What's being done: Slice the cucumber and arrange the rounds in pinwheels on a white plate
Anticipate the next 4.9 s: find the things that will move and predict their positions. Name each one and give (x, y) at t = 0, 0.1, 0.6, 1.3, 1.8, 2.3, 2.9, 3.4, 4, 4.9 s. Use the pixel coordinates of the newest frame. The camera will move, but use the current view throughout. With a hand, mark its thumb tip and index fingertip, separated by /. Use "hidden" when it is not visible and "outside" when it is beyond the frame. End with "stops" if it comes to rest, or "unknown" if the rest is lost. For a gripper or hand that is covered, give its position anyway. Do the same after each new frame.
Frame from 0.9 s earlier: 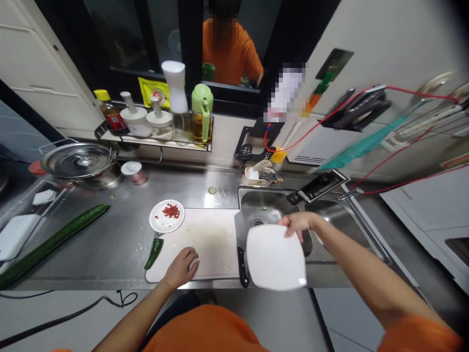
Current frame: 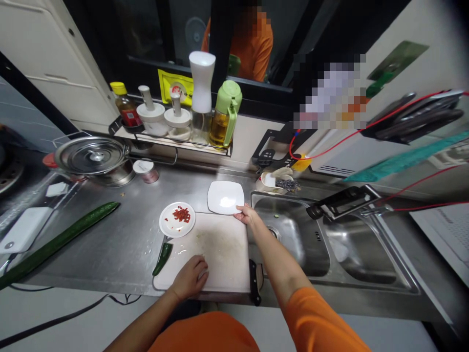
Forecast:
black-handled kitchen knife: (253, 262) (253, 262) (253, 262) (253, 248) (258, 250) (233, 250) (228, 243) (230, 255) stops
short cucumber piece: (163, 257) (163, 257) (163, 257) (164, 254) (221, 254) (221, 253) (219, 248) stops
left hand: (205, 272)/(209, 269) (205, 272)/(209, 269) (205, 272)/(208, 270) (173, 253)/(163, 247) (222, 254)/(223, 247) (224, 255)/(225, 246) (220, 252)/(223, 246) stops
right hand: (234, 207)/(237, 203) (233, 207)/(237, 203) (235, 210)/(239, 206) (249, 265)/(256, 256) (260, 270)/(258, 259) (244, 276)/(238, 264) (242, 266)/(234, 255) (249, 283)/(238, 268) stops

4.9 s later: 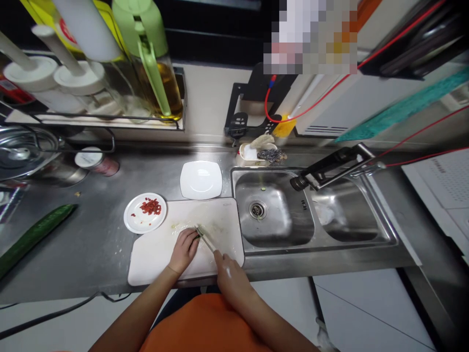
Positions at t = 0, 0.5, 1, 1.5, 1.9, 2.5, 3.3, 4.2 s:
black-handled kitchen knife: (208, 241) (204, 236) (201, 231) (204, 232) (208, 242) (207, 241) (201, 230) (208, 242)
right hand: (225, 268)/(216, 254) (221, 262)/(213, 249) (215, 253)/(209, 244) (221, 257)/(213, 246) (226, 269)/(217, 256) (224, 267)/(216, 253) (215, 251)/(208, 246) (226, 268)/(217, 256)

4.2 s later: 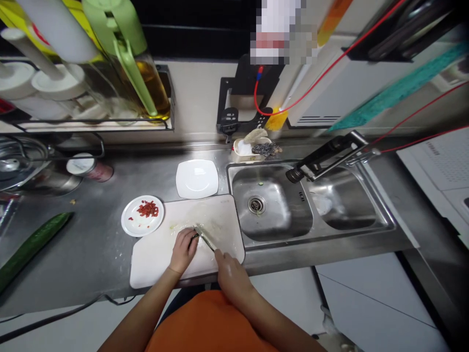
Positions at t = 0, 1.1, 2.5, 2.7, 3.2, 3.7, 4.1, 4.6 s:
black-handled kitchen knife: (207, 240) (205, 236) (205, 236) (206, 237) (205, 238) (202, 234) (199, 229) (208, 228)
right hand: (227, 264)/(217, 254) (221, 260)/(214, 249) (223, 260)/(215, 252) (223, 262)/(216, 253) (222, 261)/(215, 253) (218, 255)/(212, 248) (214, 248)/(209, 245) (224, 252)/(217, 241)

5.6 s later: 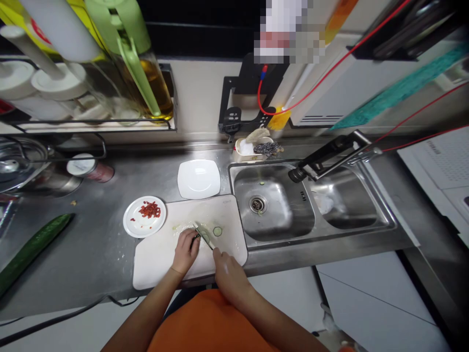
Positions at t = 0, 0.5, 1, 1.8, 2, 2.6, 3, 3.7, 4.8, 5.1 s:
black-handled kitchen knife: (207, 238) (203, 233) (202, 230) (206, 236) (206, 238) (205, 236) (203, 234) (200, 228) (206, 238) (205, 237)
right hand: (224, 261)/(216, 253) (218, 255)/(212, 248) (217, 249)/(211, 245) (225, 260)/(217, 253) (224, 262)/(217, 254) (222, 260)/(216, 253) (219, 255)/(213, 251) (215, 247)/(209, 244) (223, 261)/(217, 255) (222, 259)/(216, 253)

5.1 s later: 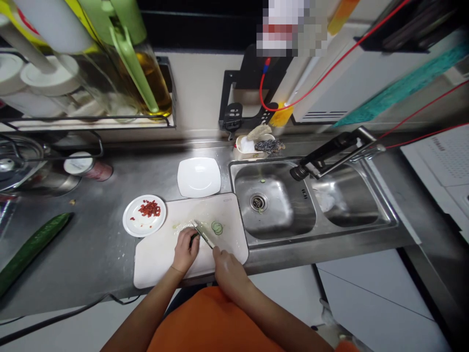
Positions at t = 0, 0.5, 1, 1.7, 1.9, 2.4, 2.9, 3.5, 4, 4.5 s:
black-handled kitchen knife: (205, 236) (203, 232) (200, 228) (223, 231) (226, 234) (229, 256) (210, 236) (204, 239) stops
left hand: (196, 237)/(197, 232) (195, 237)/(197, 232) (196, 236)/(197, 231) (204, 237)/(202, 229) (224, 239)/(221, 229) (216, 226)/(214, 221) (195, 237)/(194, 230) stops
right hand: (223, 258)/(217, 252) (219, 253)/(213, 249) (214, 246)/(209, 246) (235, 243)/(232, 234) (237, 244)/(233, 236) (248, 272)/(243, 269) (226, 254)/(220, 252) (225, 260)/(216, 250) stops

